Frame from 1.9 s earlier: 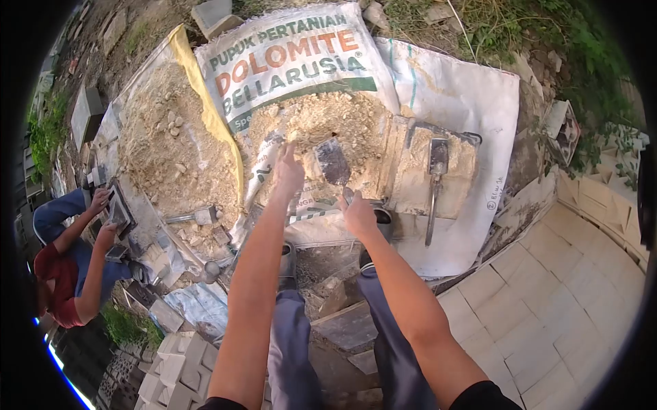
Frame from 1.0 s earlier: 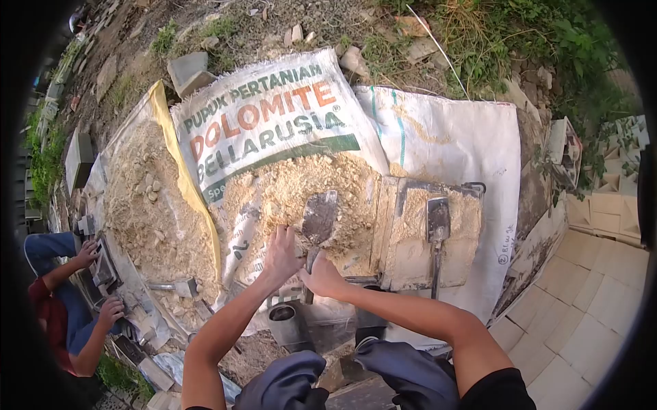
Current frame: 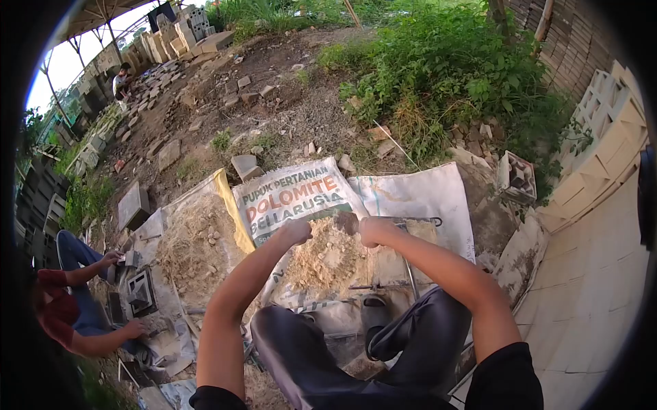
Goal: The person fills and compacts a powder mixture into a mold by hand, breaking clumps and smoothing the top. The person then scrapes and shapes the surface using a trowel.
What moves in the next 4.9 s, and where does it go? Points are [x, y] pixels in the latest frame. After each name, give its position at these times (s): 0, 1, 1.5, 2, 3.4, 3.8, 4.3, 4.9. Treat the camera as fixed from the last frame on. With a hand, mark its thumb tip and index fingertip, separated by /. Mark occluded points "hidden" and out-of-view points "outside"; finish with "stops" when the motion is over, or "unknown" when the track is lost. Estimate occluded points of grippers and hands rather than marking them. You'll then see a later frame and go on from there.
flat metal trowel: [349, 223] [295, 269] [270, 273] [258, 281] [343, 273] [392, 264] [418, 242] [345, 254]
long-handled metal tamper with rectangular head: [404, 254] [402, 243] [388, 231] [306, 287] [299, 287] stops
left hand: [312, 242]/[311, 230] [307, 284]/[296, 278] [286, 289]/[274, 283] [274, 294]/[259, 291] [319, 249]/[307, 246] [372, 243]/[370, 239] [357, 243]/[355, 238] [324, 230]/[323, 225]
right hand: [370, 237]/[371, 234] [411, 269]/[413, 265] [390, 259]/[398, 253] [316, 303]/[322, 298] [340, 289]/[346, 285] [387, 276]/[389, 279] [404, 272]/[418, 265] [331, 274]/[341, 273]

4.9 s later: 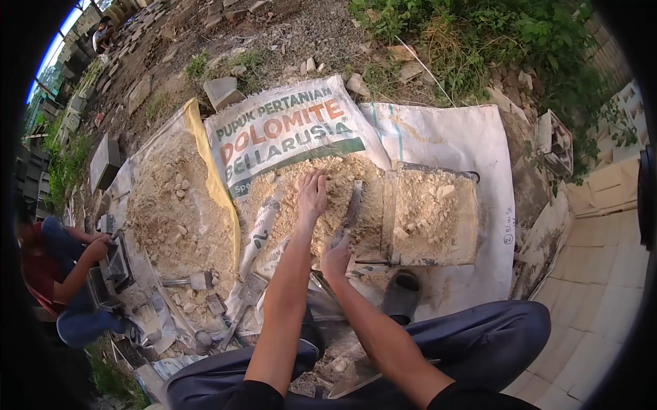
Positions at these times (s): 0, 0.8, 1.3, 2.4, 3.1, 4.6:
flat metal trowel: [352, 212] [431, 243] [560, 214] [485, 217] [474, 230] [517, 213]
left hand: [324, 178]/[323, 170] [410, 177]/[415, 167] [429, 222]/[420, 215] [461, 214]/[454, 182] [447, 217]/[456, 192] [458, 239]/[440, 205]
right hand: [332, 241]/[346, 238] [424, 255]/[416, 262] [556, 261]/[552, 270] [480, 237]/[478, 231] [475, 244]/[471, 238] [508, 237]/[507, 231]

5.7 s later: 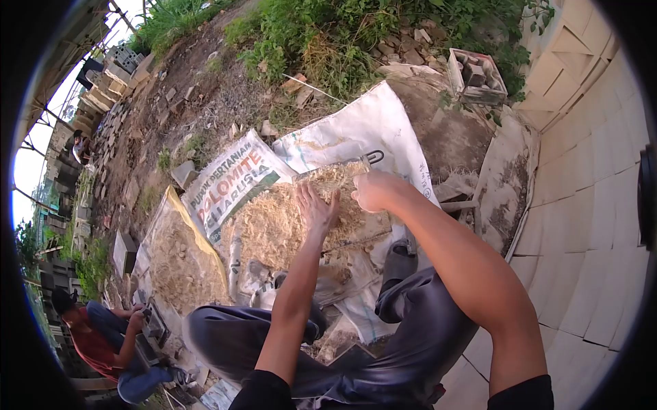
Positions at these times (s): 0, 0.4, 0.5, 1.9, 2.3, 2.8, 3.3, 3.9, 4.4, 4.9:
flat metal trowel: [364, 167] [367, 168] [368, 168] [379, 177] [377, 176] [398, 205] [396, 199] [396, 205] [403, 210] [403, 211]
left hand: [338, 194]/[308, 179] [343, 175]/[335, 165] [349, 180]/[345, 168] [366, 176]/[351, 155] [373, 196]/[362, 173] [383, 208]/[365, 187] [344, 203]/[324, 187] [328, 194]/[315, 181] [321, 198]/[312, 186] [321, 200]/[314, 208]
right hand: [369, 200]/[366, 198] [363, 187]/[376, 189] [364, 184]/[377, 188] [377, 180]/[389, 186] [375, 177]/[389, 182] [369, 176]/[383, 178] [372, 176]/[390, 181] [362, 182]/[384, 187] [358, 187]/[377, 191] [362, 194]/[373, 187]

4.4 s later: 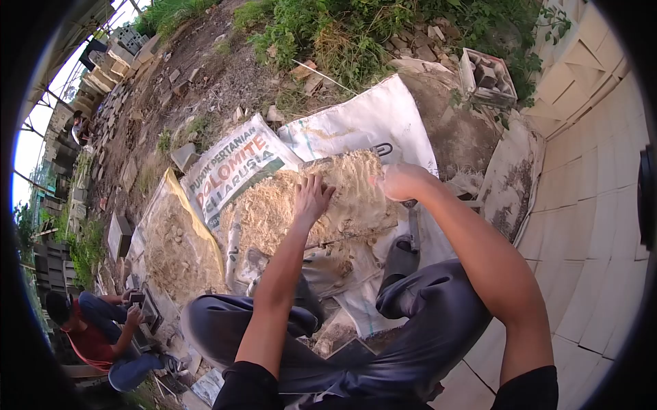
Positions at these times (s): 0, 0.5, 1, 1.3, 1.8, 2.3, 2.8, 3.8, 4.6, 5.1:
long-handled metal tamper with rectangular head: [257, 261] [257, 261] [257, 261] [257, 261] [261, 253] [267, 243] [276, 228] [351, 193] [324, 225] [330, 234]
left hand: [328, 187]/[320, 175] [328, 190]/[320, 197] [298, 187]/[316, 191] [271, 206]/[290, 211] [245, 224]/[258, 238] [240, 231]/[245, 232] [242, 200]/[248, 198] [329, 215]/[327, 209] [309, 237]/[305, 227] [295, 243]/[301, 233]
right hand: [371, 178]/[389, 184] [374, 186]/[384, 180] [300, 212]/[301, 194] [274, 228]/[273, 213] [257, 238]/[267, 235] [277, 279]/[280, 271] [290, 251]/[303, 247] [353, 215]/[359, 224] [333, 247]/[344, 253] [338, 259]/[346, 260]

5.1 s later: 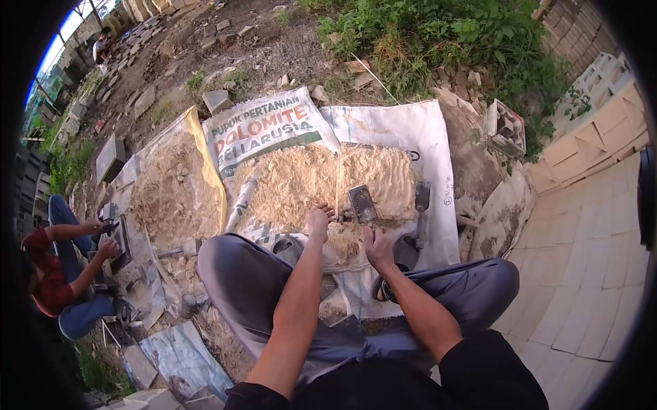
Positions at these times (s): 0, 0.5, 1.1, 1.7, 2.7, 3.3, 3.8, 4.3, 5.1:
long-handled metal tamper with rectangular head: [362, 208] [372, 204] [379, 197] [373, 207] [361, 203] [360, 200] [385, 171] [381, 176] [363, 197]
left hand: [320, 210]/[326, 204] [342, 209]/[340, 206] [342, 205]/[340, 205] [341, 200]/[336, 197] [340, 204]/[337, 203] [338, 203]/[337, 199] [337, 207]/[337, 204] [328, 204]/[331, 204] [331, 207]/[333, 204]
right hand: [366, 231]/[368, 236] [372, 219]/[378, 229] [372, 220]/[374, 229] [366, 222]/[367, 233] [359, 221]/[354, 239] [357, 227]/[347, 245] [371, 213]/[363, 230] [369, 217]/[362, 231] [363, 230]/[359, 243]

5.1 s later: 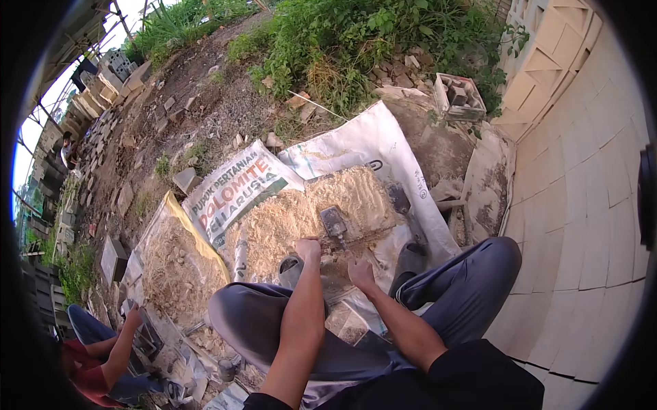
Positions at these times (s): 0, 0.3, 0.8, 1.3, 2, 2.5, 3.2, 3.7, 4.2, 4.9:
long-handled metal tamper with rectangular head: [335, 225] [333, 216] [335, 218] [332, 226] [347, 219] [343, 215] [349, 228] [360, 223] [357, 220] [365, 205]
left hand: [316, 243]/[317, 239] [314, 245]/[315, 238] [318, 244]/[317, 241] [317, 243]/[315, 240] [318, 243]/[315, 240] [321, 242]/[319, 240] [321, 242]/[318, 240] [346, 238]/[328, 219] [352, 247]/[329, 218] [352, 246]/[327, 217]
right hand: [348, 254]/[351, 266] [345, 248]/[347, 261] [351, 248]/[354, 264] [345, 252]/[349, 266] [361, 247]/[362, 262] [357, 247]/[358, 264] [360, 254]/[368, 264] [375, 247]/[379, 261] [369, 244]/[374, 260] [375, 239]/[379, 262]

